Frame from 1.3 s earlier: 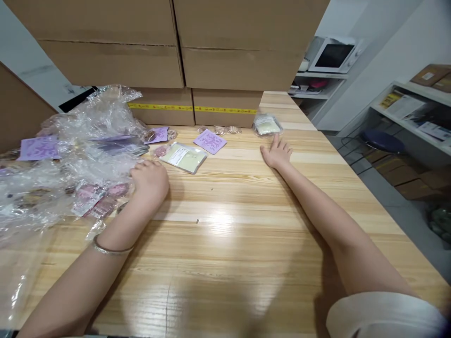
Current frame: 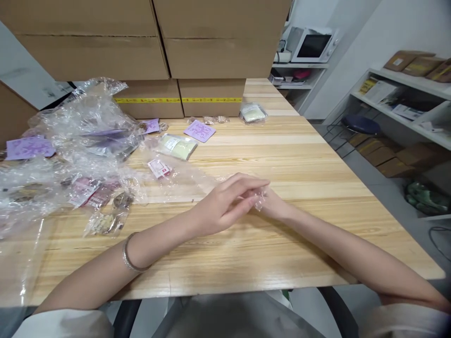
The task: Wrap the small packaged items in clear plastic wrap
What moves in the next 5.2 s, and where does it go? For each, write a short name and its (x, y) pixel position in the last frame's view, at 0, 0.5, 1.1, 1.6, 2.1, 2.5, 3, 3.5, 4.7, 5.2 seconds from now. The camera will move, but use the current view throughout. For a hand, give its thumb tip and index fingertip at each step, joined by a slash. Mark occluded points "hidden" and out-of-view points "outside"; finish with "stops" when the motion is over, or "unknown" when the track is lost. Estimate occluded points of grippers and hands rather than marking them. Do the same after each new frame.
clear plastic wrap sheet: (194, 180) (252, 161) (242, 162) (243, 163) (225, 192) (232, 223) (232, 220) (232, 220) (236, 179) (238, 178)
small red-and-white label packets: (159, 168) (212, 194) (220, 195) (210, 191) (166, 170) (237, 200) (235, 199) stops
left hand: (256, 202)/(276, 189) (219, 170)/(202, 140) (226, 200)/(215, 187) (214, 189)/(207, 187) (193, 167)/(194, 155) (242, 207)/(244, 192) (227, 208)/(224, 197) (235, 205)/(234, 192) (219, 176)/(212, 180) (224, 187)/(217, 193)
right hand: (234, 196)/(225, 191) (283, 140)/(282, 144) (253, 180)/(250, 161) (243, 192)/(230, 178) (247, 203)/(231, 210) (264, 202)/(261, 210) (251, 208)/(240, 193) (270, 224)/(257, 216) (252, 197)/(244, 186) (259, 183)/(256, 184)

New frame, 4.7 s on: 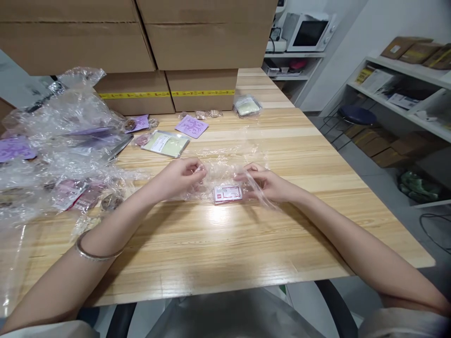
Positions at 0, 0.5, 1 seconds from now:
left hand: (209, 174)/(202, 178) (215, 186)/(209, 191) (212, 204)/(220, 179)
right hand: (244, 194)/(237, 183) (251, 180)/(249, 180) (254, 202)/(234, 180)

